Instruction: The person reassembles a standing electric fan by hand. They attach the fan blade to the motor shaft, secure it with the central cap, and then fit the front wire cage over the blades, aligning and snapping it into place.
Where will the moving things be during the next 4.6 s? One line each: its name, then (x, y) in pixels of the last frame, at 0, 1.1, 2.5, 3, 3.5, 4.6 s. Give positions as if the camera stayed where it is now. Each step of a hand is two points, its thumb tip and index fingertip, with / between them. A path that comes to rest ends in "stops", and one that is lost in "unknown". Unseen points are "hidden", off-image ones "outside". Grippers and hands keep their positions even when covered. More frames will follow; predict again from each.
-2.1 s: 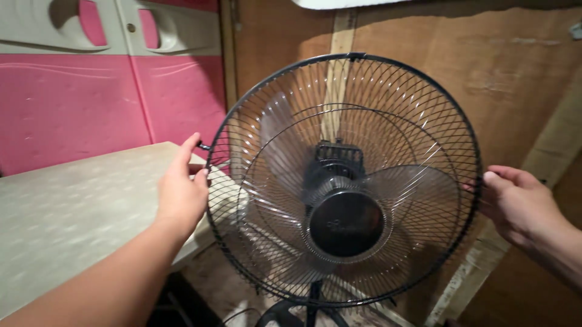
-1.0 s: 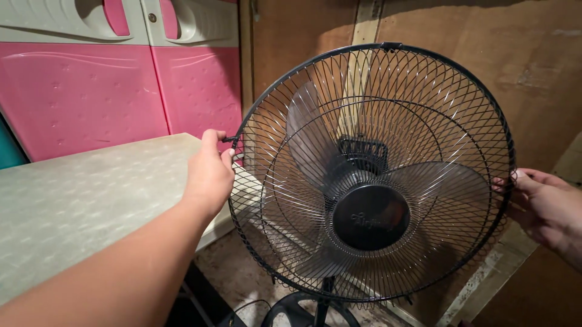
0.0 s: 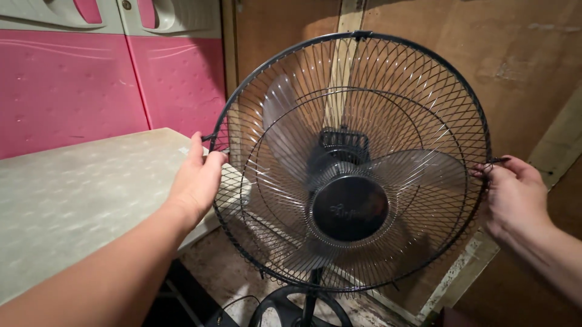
left hand: (221, 157)/(193, 136) (216, 142)/(210, 135) (208, 134)/(218, 147) (210, 147)/(213, 133) (215, 150)/(210, 136) (211, 153)/(210, 145)
right hand: (487, 164)/(490, 165) (486, 164)/(501, 151) (478, 158)/(490, 150) (477, 165)/(490, 154) (478, 161)/(489, 154) (476, 164)/(487, 144)

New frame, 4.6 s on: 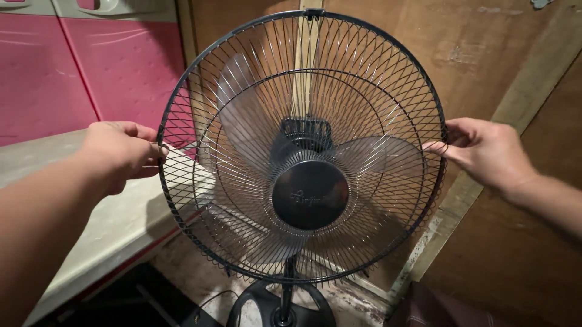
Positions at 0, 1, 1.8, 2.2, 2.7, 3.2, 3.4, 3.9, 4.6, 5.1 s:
black wire front fan cage: (306, 165) (304, 166) (311, 158) (319, 159) (323, 157) (319, 155) (322, 154) (320, 159) (322, 160) (326, 158)
left hand: (160, 150)/(159, 142) (154, 153)/(154, 144) (188, 206)/(194, 207) (197, 213)/(218, 219) (232, 240)/(235, 235) (234, 236)/(233, 232) (237, 234)/(233, 230) (234, 235)/(231, 233) (224, 236)/(232, 244) (229, 227)/(233, 240)
right hand: (430, 148)/(439, 129) (447, 151)/(439, 114) (435, 201)/(417, 206) (416, 225)/(398, 233) (391, 248)/(388, 246) (376, 242)/(377, 234) (385, 240)/(383, 236) (391, 241)/(392, 238) stops

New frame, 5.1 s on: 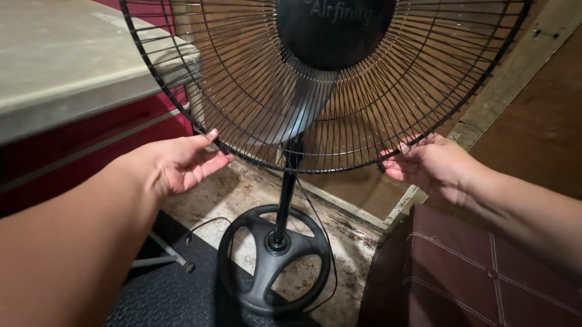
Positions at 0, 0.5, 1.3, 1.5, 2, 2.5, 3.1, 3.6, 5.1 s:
black wire front fan cage: (333, 38) (319, 39) (328, 29) (321, 29) (315, 30) (321, 30) (303, 33) (306, 34) (325, 14)
left hand: (213, 130)/(219, 147) (207, 137)/(213, 149) (211, 146)/(211, 140) (224, 149)/(229, 147) (222, 144)/(224, 146) (221, 143)/(223, 142) (225, 150)/(230, 143) (228, 147)/(233, 145) (137, 32)/(166, 86)
right hand: (405, 148)/(400, 147) (403, 151)/(405, 142) (399, 140)/(395, 137) (395, 146)/(400, 136) (396, 146)/(403, 137) (399, 145)/(407, 138) (394, 138)/(370, 153) (393, 132)/(378, 145) (452, 89)/(458, 78)

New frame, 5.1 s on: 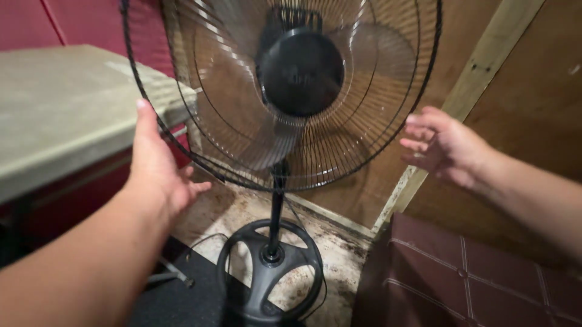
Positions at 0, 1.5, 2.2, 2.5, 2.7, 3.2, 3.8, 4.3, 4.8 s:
black wire front fan cage: (296, 67) (302, 22) stops

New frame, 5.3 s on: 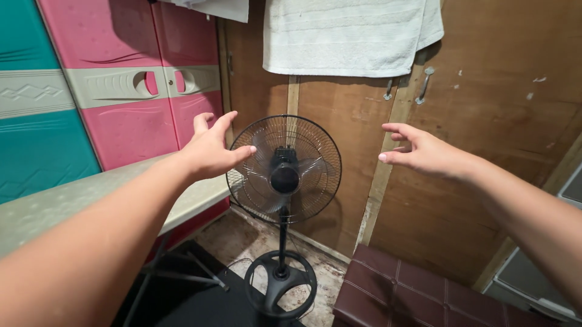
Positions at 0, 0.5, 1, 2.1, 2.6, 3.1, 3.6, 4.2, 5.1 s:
left hand: (251, 153)/(230, 113) (249, 134)/(228, 121) (240, 126)/(231, 129) (246, 157)/(235, 129) (252, 155)/(237, 130) (264, 155)/(240, 133) (236, 142)/(240, 151) (242, 144)/(239, 148) (250, 155)/(240, 148)
right hand: (381, 157)/(384, 127) (356, 160)/(361, 137) (344, 163)/(350, 146) (335, 161)/(345, 145) (334, 150)/(344, 133) (335, 160)/(348, 145) (348, 150)/(356, 151) (342, 146)/(345, 148) (334, 157)/(344, 148)

